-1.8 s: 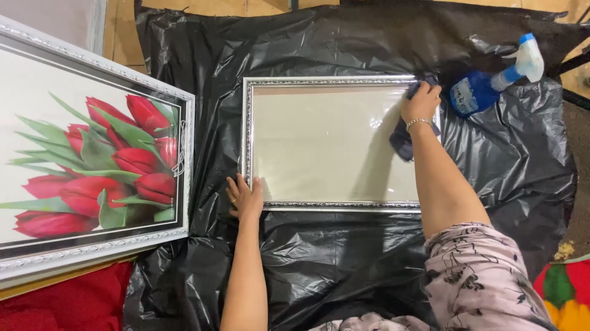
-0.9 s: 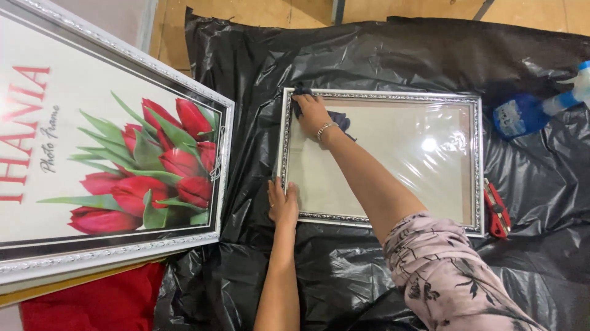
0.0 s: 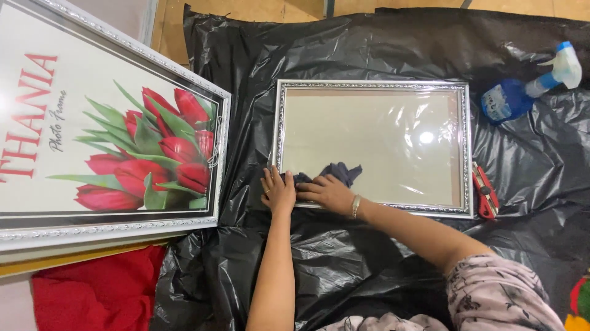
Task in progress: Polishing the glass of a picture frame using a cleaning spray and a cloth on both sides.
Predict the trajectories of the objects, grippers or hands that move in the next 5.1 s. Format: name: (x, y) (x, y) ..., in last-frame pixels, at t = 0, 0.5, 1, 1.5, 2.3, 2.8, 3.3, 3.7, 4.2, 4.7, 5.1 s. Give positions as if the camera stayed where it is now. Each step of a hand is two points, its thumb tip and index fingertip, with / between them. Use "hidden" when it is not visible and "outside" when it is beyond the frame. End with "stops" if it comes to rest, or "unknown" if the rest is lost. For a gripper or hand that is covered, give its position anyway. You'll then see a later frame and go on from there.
dark blue-grey cloth: (324, 177) (356, 103) (347, 172) (378, 134) (397, 187) (423, 122) (430, 113) (422, 181) (372, 174) (289, 164) (395, 140)
left hand: (287, 170)/(274, 166) (293, 178)/(271, 169) (293, 178)/(270, 169) (317, 191)/(271, 169) (317, 198)/(270, 167) (317, 198)/(270, 168) (318, 196)/(271, 168) (316, 198)/(270, 168) (309, 179)/(270, 167) (285, 174)/(270, 171) (289, 175)/(271, 168)
right hand: (309, 199)/(299, 194) (364, 103)/(353, 93) (363, 183)/(348, 176) (394, 138)/(382, 132) (412, 200)/(398, 191) (445, 124)/(433, 113) (431, 124)/(437, 108) (441, 205)/(424, 184) (380, 188)/(366, 166) (292, 180)/(282, 167) (414, 152)/(410, 132)

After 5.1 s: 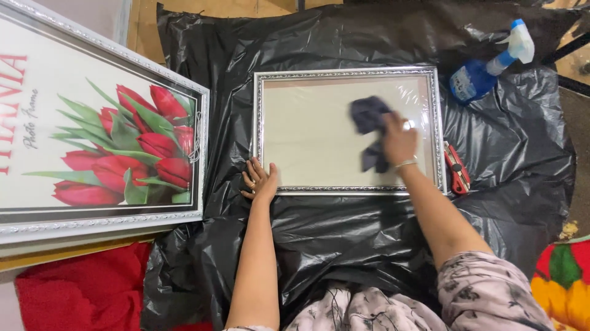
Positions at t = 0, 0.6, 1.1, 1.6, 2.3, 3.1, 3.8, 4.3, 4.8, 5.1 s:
dark blue-grey cloth: (372, 124) (342, 114) (280, 124) (364, 93) (391, 88) (283, 107) (328, 161) (417, 131) (286, 142) (296, 127)
right hand: (390, 134)/(385, 115) (338, 128)/(338, 108) (278, 131)/(262, 120) (378, 101)/(370, 84) (383, 95)/(395, 81) (271, 120)/(265, 103) (325, 173)/(312, 160) (404, 136)/(416, 125) (276, 151)/(270, 132) (297, 135)/(288, 122)

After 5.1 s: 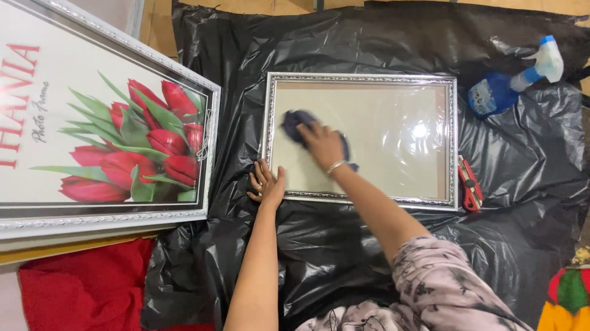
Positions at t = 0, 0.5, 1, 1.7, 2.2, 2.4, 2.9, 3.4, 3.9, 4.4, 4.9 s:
dark blue-grey cloth: (307, 131) (437, 109) (339, 101) (307, 93) (438, 101) (422, 115) (298, 141) (354, 134) (425, 147) (302, 174) (369, 181)
right hand: (308, 140)/(299, 126) (430, 118)/(442, 105) (328, 109)/(335, 91) (308, 103)/(305, 88) (432, 111)/(444, 98) (412, 118)/(425, 106) (288, 151)/(288, 135) (356, 149)/(356, 132) (407, 156)/(421, 140) (283, 190)/(280, 179) (373, 195)/(366, 186)

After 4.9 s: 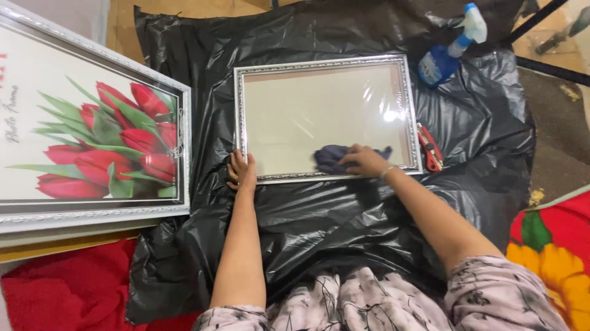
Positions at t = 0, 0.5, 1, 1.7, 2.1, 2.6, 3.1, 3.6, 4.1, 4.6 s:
dark blue-grey cloth: (341, 158) (415, 137) (414, 137) (432, 145) (416, 127) (419, 129) (418, 127) (418, 128) (330, 154) (269, 167)
left hand: (248, 152)/(236, 149) (241, 165)/(229, 167) (209, 149)/(205, 156) (209, 167)/(214, 167) (236, 143)/(233, 143) (237, 172)/(232, 173) (239, 162)/(238, 174) (231, 160)/(239, 162) (236, 156)/(243, 159) (237, 159)/(245, 159)
right hand: (346, 171)/(339, 164) (411, 145)/(418, 138) (409, 147)/(418, 140) (445, 144)/(447, 136) (429, 127)/(433, 120) (423, 143)/(429, 138) (422, 140)/(432, 136) (425, 134)/(431, 129) (325, 167)/(319, 155) (251, 184)/(245, 174)

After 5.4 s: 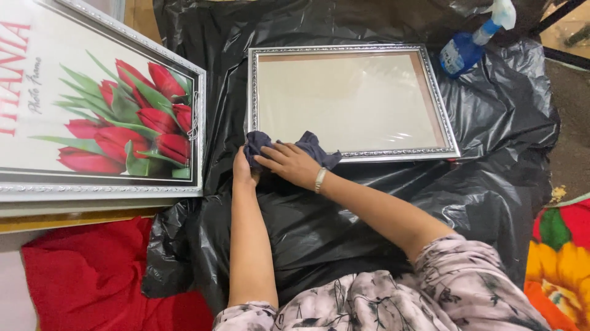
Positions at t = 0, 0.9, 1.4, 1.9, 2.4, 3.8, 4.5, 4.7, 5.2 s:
dark blue-grey cloth: (288, 150) (429, 139) (348, 146) (286, 146) (394, 148) hidden (473, 104) stops
left hand: (246, 143)/(254, 145) (247, 141)/(253, 145) (250, 141)/(255, 145) (248, 141)/(255, 143) (248, 142)/(251, 146) (218, 156)/(235, 153) (362, 157)/(360, 160) (384, 164)/(386, 170) (348, 151)/(354, 157)
right hand: (269, 167)/(255, 156) (445, 154)/(428, 143) (335, 162)/(320, 155) (270, 162)/(253, 157) (398, 162)/(370, 160) (444, 112)/(436, 118) (438, 118)/(438, 118) (437, 119)/(435, 119) (439, 123)/(458, 127)

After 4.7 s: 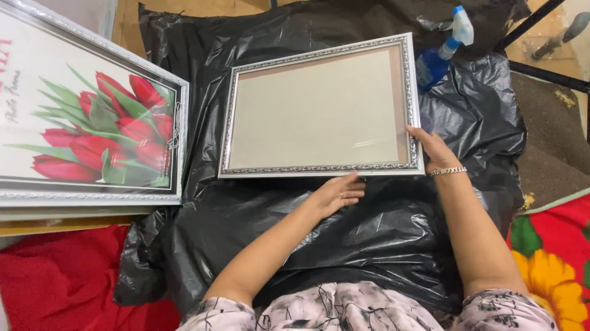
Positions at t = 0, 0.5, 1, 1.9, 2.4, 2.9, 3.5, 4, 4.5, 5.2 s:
silver picture frame with blank backing: (320, 110) (315, 117) (314, 123) (316, 122) (317, 118) (315, 125) (313, 119) (314, 124) (320, 128) (338, 123)
dark blue-grey cloth: (435, 119) (435, 119) (394, 117) (397, 73) (397, 85) (397, 66) (395, 153) (393, 82) (393, 50) (400, 55)
left hand: (356, 174)/(361, 180) (323, 162)/(330, 167) (324, 173)/(330, 176) (326, 175)/(333, 175) (326, 174)/(333, 172) (326, 179)/(332, 177) (323, 171)/(329, 169) (323, 177)/(329, 174) (326, 183)/(337, 182) (323, 178)/(326, 175)
right hand: (405, 131)/(405, 130) (406, 135)/(428, 138) (397, 147)/(403, 129) (401, 93)/(410, 79) (400, 106)/(412, 90) (398, 84)/(404, 67) (393, 184)/(398, 164) (397, 102)/(401, 85) (336, 38)/(348, 39) (366, 58)/(389, 54)

